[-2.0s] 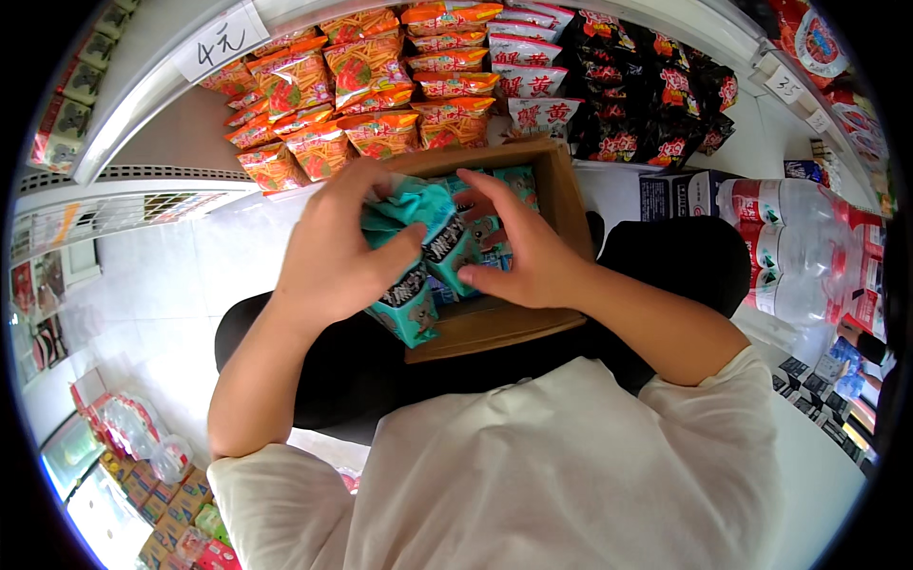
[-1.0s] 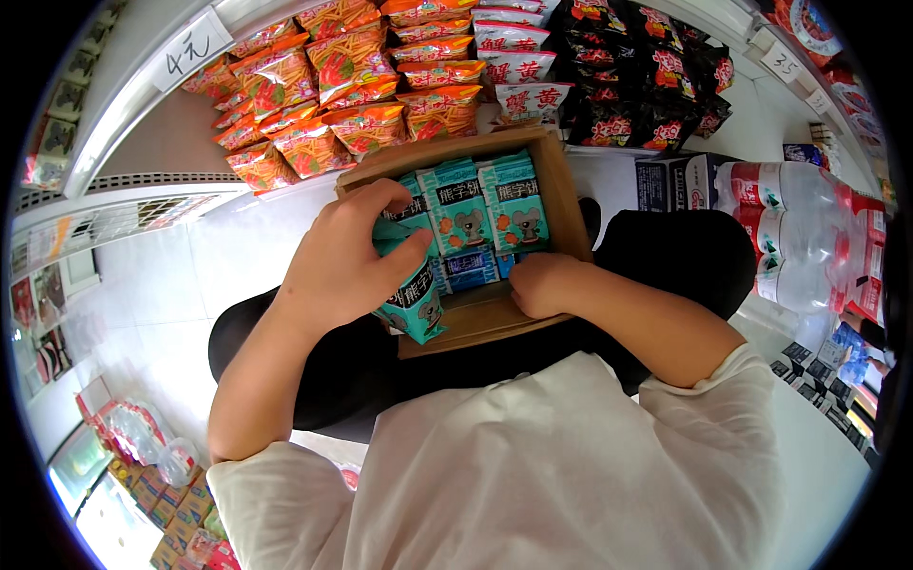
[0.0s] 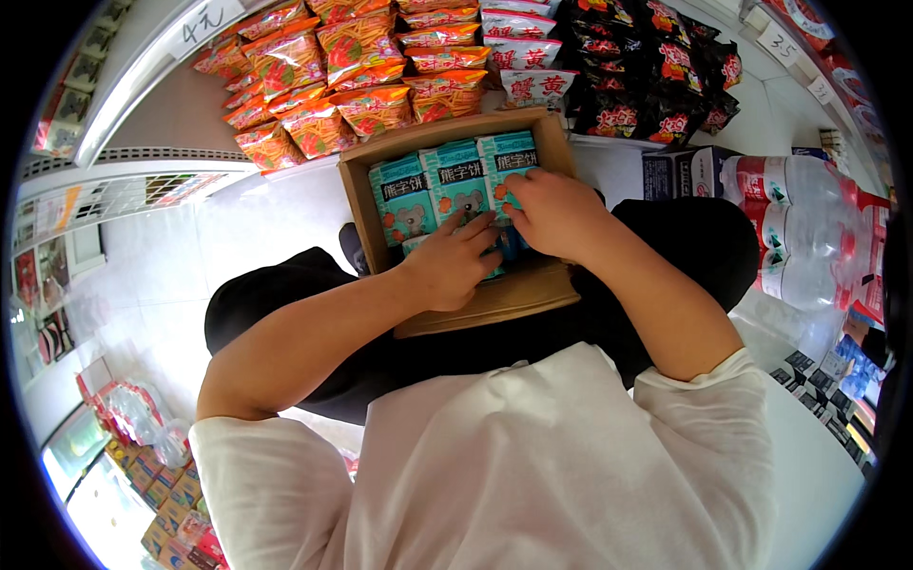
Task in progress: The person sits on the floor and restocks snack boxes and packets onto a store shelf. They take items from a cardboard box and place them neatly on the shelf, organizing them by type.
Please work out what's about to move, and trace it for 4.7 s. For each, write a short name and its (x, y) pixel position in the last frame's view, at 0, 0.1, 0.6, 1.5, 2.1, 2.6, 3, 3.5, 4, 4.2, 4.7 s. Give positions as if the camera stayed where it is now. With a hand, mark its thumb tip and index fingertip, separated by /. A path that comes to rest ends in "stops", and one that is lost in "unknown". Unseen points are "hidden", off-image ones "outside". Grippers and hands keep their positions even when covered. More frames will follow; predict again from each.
teal koala biscuit packet: (464, 259) (464, 256) (462, 259) (438, 260) (429, 262) stops
teal koala biscuit packet: hidden hidden hidden hidden hidden hidden (422, 97) (523, 236) (510, 249) (511, 248) (500, 247)
left hand: (469, 281)/(497, 255) (459, 281)/(494, 256) (452, 276)/(487, 252) (404, 264)/(408, 245) unknown
right hand: (516, 209)/(513, 193) (517, 211)/(513, 193) (517, 244)/(509, 219) (467, 267)/(481, 255) (475, 202)/(477, 173) (489, 188)/(495, 163) (535, 95)/(501, 116) (557, 232)/(563, 198) (557, 227)/(558, 212) (552, 229)/(547, 215) (527, 249)/(522, 216)

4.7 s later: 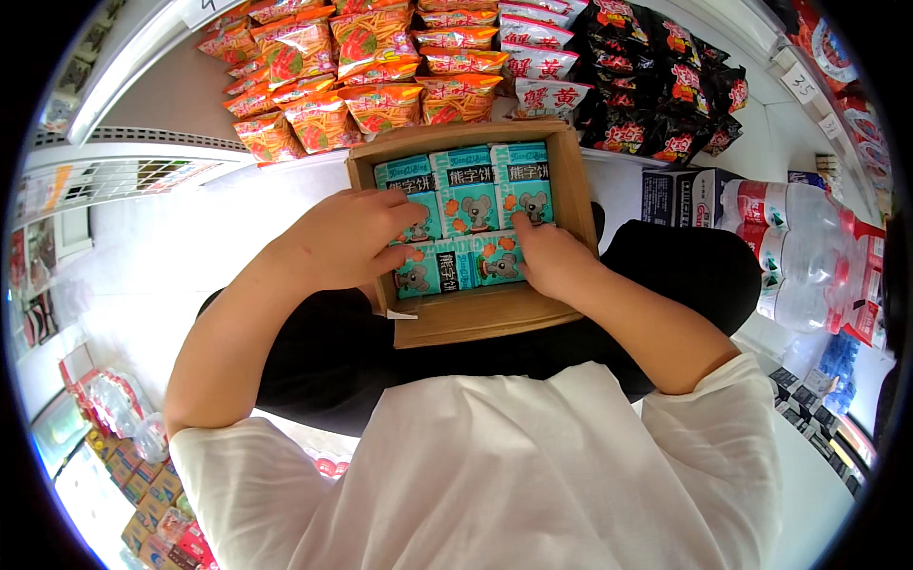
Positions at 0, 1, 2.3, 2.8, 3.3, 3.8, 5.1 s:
cream koala biscuit packet: hidden hidden hidden hidden (440, 249) (450, 194) (413, 179)
cream koala biscuit packet: hidden hidden hidden hidden (388, 272) (344, 210) (291, 235)
cream koala biscuit packet: hidden hidden hidden hidden (185, 224) (313, 252) (274, 285)
right hand: (530, 261)/(527, 227) (494, 224)/(498, 199) (497, 241)/(493, 207) (482, 214)/(471, 184) (441, 319)/(450, 178) (471, 240)/(472, 171) (470, 196)/(455, 162)

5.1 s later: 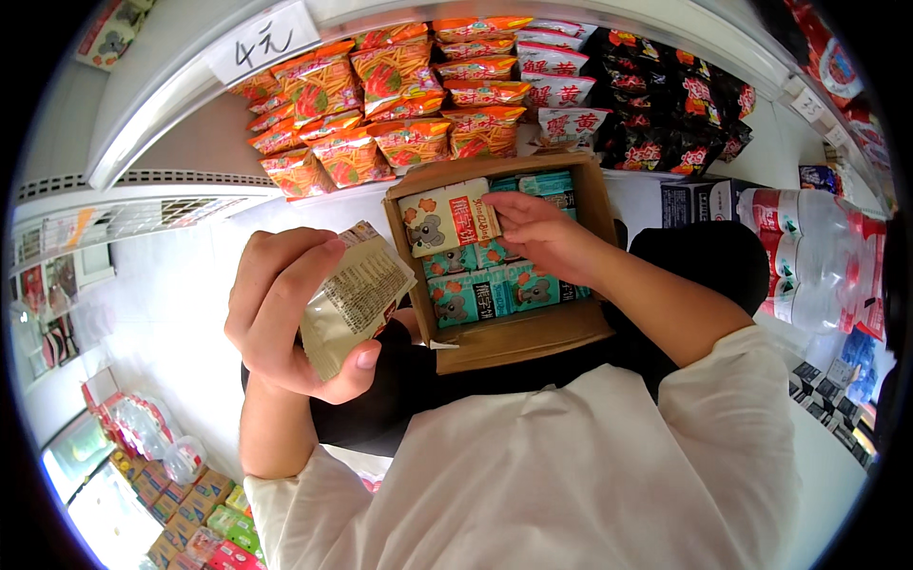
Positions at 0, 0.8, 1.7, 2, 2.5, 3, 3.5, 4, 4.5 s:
cream koala biscuit packet: (357, 292) (559, 293) (571, 202) (535, 204) stops
cream koala biscuit packet: (328, 328) hidden (425, 304) (409, 298) (434, 321) (461, 297) (487, 299) (467, 301) (467, 298)
left hand: (385, 337)/(333, 246) (584, 325)/(565, 232) (438, 356)/(420, 238) (423, 349)/(402, 243) (394, 295)/(399, 237) (379, 184)/(402, 187) (355, 187)/(372, 182) (356, 216)/(373, 214) (442, 296)/(435, 289)
right hand: (505, 231)/(487, 198) (523, 309)/(498, 243) (597, 201)/(608, 189) (573, 202)/(576, 194) (568, 217)/(565, 196) (466, 337)/(459, 260) (491, 270)/(483, 261) (478, 304)/(480, 274) (499, 319)/(491, 280)

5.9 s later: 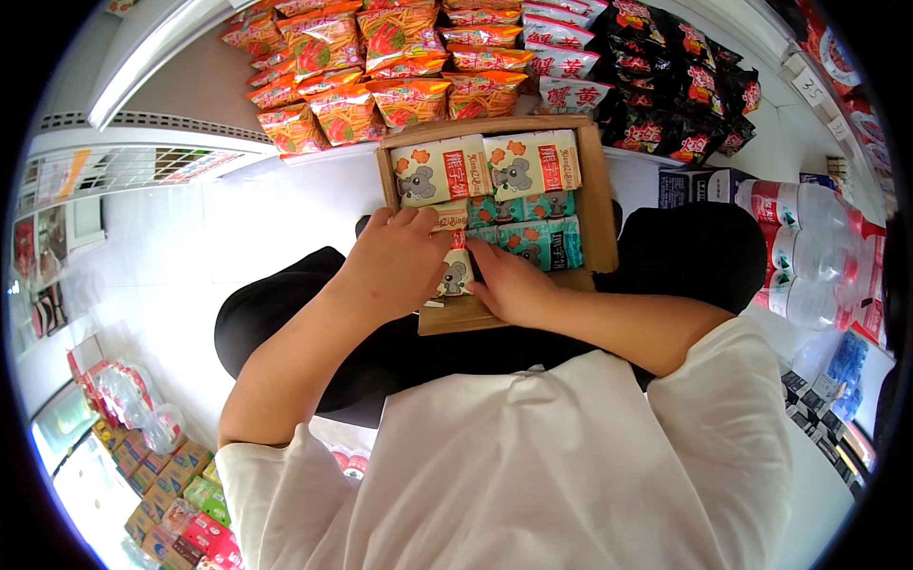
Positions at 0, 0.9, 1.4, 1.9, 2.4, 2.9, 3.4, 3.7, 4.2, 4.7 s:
cream koala biscuit packet: hidden hidden hidden hidden hidden (514, 256) (540, 240) (535, 262) (508, 257) (505, 242)
cream koala biscuit packet: hidden hidden hidden hidden hidden (444, 274) (475, 260) (401, 204) (359, 215) (374, 219)
cream koala biscuit packet: hidden hidden hidden (124, 22) hidden (171, 96) (297, 144) (351, 168) (321, 175) (339, 182)
right hand: (471, 283)/(467, 239) (499, 183)/(495, 173) (527, 168)/(523, 158) (506, 190)/(508, 183) (507, 203)/(503, 190) (548, 235)/(534, 188) (523, 277)/(549, 188) (547, 238)/(536, 228) (527, 291)/(540, 248) (532, 279)/(532, 264)

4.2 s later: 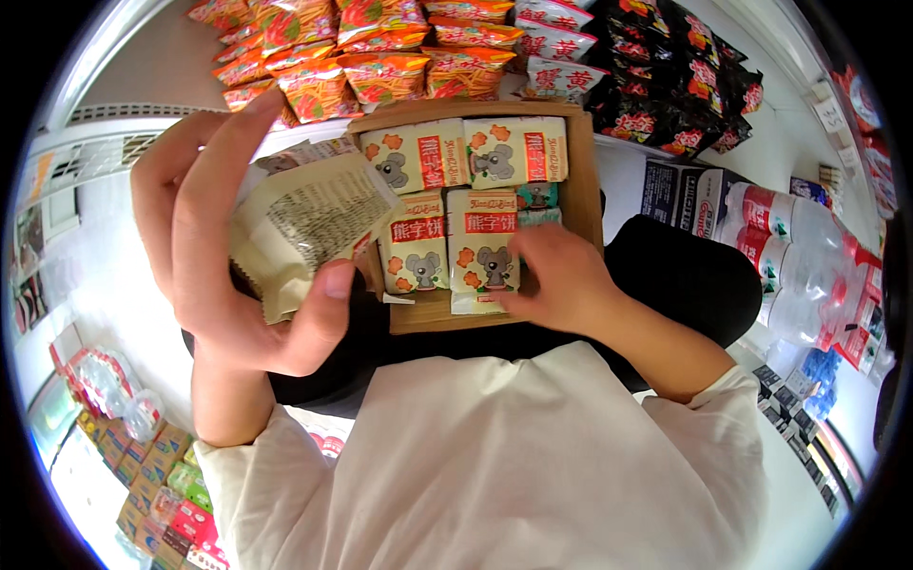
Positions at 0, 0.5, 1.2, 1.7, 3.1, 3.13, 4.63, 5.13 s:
cream koala biscuit packet: (484, 249) (481, 232) (475, 222) (479, 217) (483, 242) stops
cream koala biscuit packet: (317, 221) (337, 222) (362, 233) (366, 241) (550, 247) (547, 245) (537, 215) (548, 243)
cream koala biscuit packet: (278, 171) (301, 177) hidden hidden (451, 248) (452, 248) (496, 210) (498, 180)
left hand: (353, 251)/(265, 101) (361, 254)/(300, 121) (385, 251)/(330, 126) (380, 253)/(346, 144) (472, 199)/(469, 192) (468, 201)/(465, 197) (485, 241)/(498, 151) (465, 216)/(515, 158)
right hand: (502, 288)/(518, 243) (507, 272)/(508, 257) (475, 290)/(462, 279) (468, 271)/(447, 243) (559, 218)/(565, 190) (556, 217)/(562, 189) (505, 259)/(529, 199) (537, 261)/(546, 223)

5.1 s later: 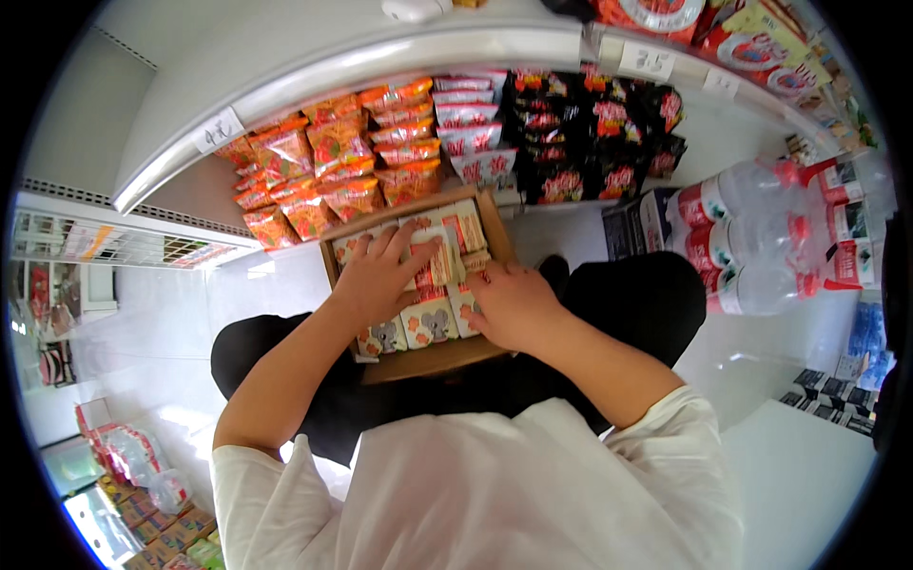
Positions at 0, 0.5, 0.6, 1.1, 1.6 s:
cream koala biscuit packet: (428, 259) (408, 263) stops
left hand: (415, 293)/(436, 240) (345, 201)/(347, 163) (345, 201)/(345, 171) (370, 261)/(372, 236) (361, 263)/(367, 233)
right hand: (475, 318)/(479, 286) (482, 84)/(487, 59) (464, 8)/outside outside (268, 32)/outside

